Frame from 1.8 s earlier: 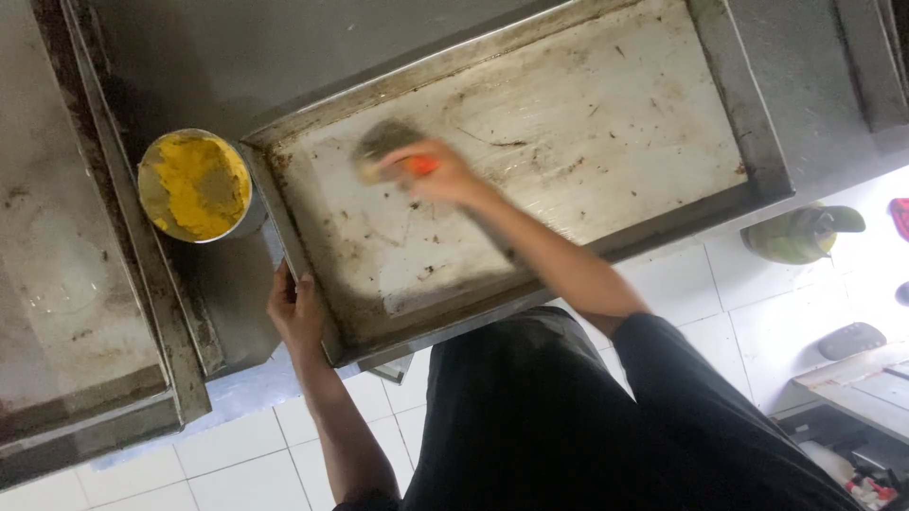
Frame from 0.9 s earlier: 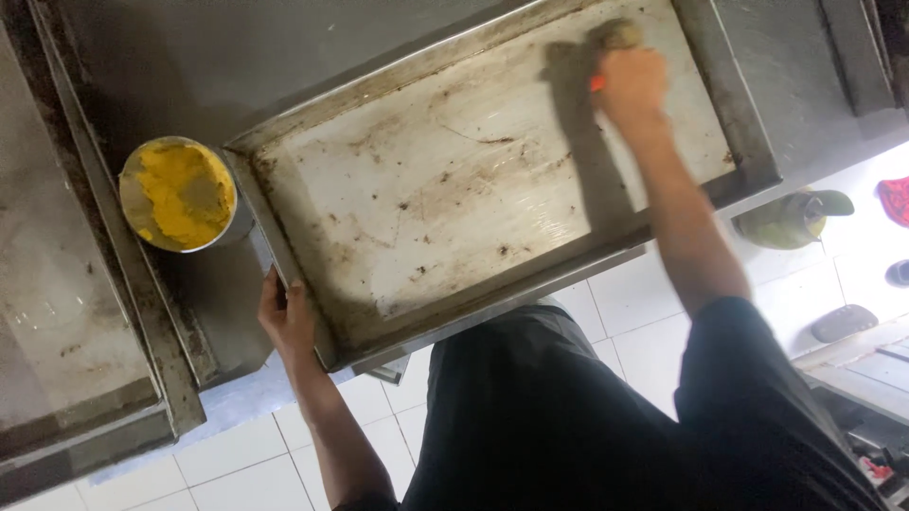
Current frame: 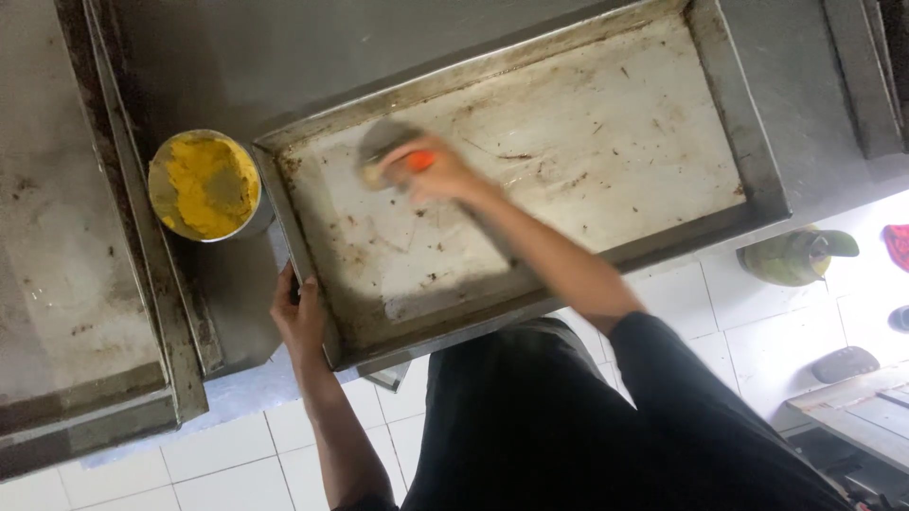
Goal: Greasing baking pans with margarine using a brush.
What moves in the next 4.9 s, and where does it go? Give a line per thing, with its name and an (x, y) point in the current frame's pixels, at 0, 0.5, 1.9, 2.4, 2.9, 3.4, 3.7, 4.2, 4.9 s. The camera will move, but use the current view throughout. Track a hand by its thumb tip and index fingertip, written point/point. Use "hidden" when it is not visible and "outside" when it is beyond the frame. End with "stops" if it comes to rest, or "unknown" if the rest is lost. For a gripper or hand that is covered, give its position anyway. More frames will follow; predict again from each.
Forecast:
brush with orange handle: (401, 166) (684, 64) (332, 157) (502, 107) (657, 57) (715, 28) (729, 40) (766, 117) (685, 203)
left hand: (308, 280)/(297, 257) (313, 273)/(300, 250) (309, 274)/(299, 252) (310, 276)/(302, 251) (313, 277)/(304, 255) (316, 274)/(304, 254) (319, 271)/(308, 249) (322, 277)/(307, 256) (327, 281)/(311, 260)
right hand: (385, 172)/(379, 166) (683, 78)/(655, 63) (330, 168)/(314, 160) (494, 111)/(480, 108) (649, 60)/(636, 49) (714, 13)/(710, 9) (726, 20)/(730, 35) (761, 113)/(764, 126) (690, 215)/(700, 219)

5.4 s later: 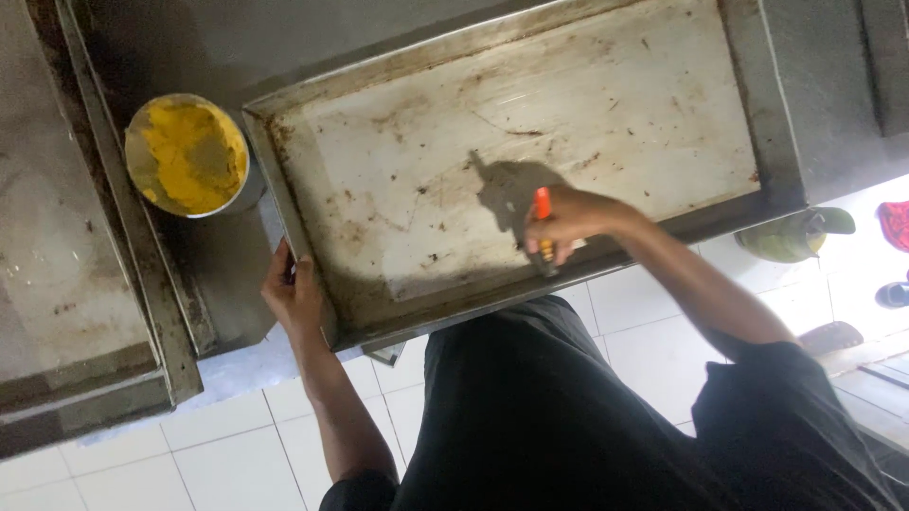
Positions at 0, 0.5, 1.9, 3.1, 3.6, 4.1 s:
brush with orange handle: (544, 233) (382, 283) (401, 276) (478, 120) (513, 230) (536, 130)
right hand: (528, 238)/(534, 248) (363, 294)/(369, 302) (398, 287)/(383, 296) (473, 128)/(465, 137) (525, 235)/(494, 243) (529, 142)/(517, 143)

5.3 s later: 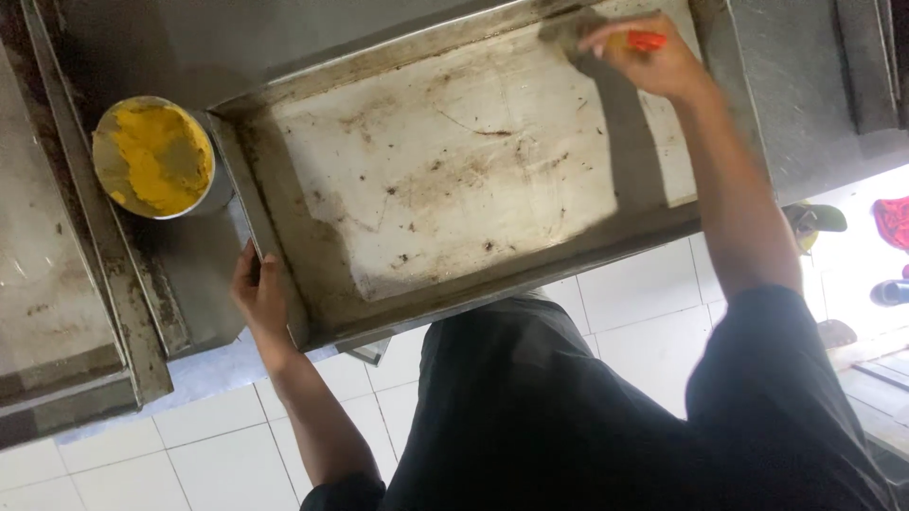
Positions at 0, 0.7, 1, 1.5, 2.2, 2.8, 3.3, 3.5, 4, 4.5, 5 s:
brush with orange handle: (612, 41) (685, 180) (701, 50) (707, 175) (670, 229) (342, 314) (541, 228) (693, 185) (523, 211) (330, 275) (647, 148)
right hand: (604, 46)/(589, 50) (669, 189)/(652, 188) (690, 58)/(673, 57) (687, 188)/(668, 189) (661, 231)/(670, 225) (340, 327)/(329, 319) (529, 236)/(522, 231) (686, 189)/(671, 185) (508, 218)/(505, 201) (316, 281)/(312, 277) (636, 152)/(626, 144)

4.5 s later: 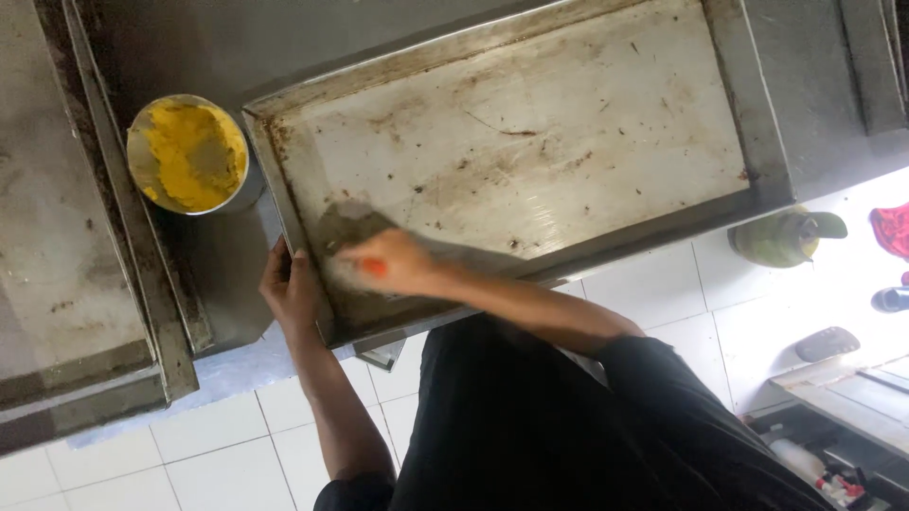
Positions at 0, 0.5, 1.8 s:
brush with orange handle: (358, 267) (667, 144) (395, 172)
right hand: (344, 273)/(340, 269) (657, 147)/(646, 140) (393, 176)/(371, 172)

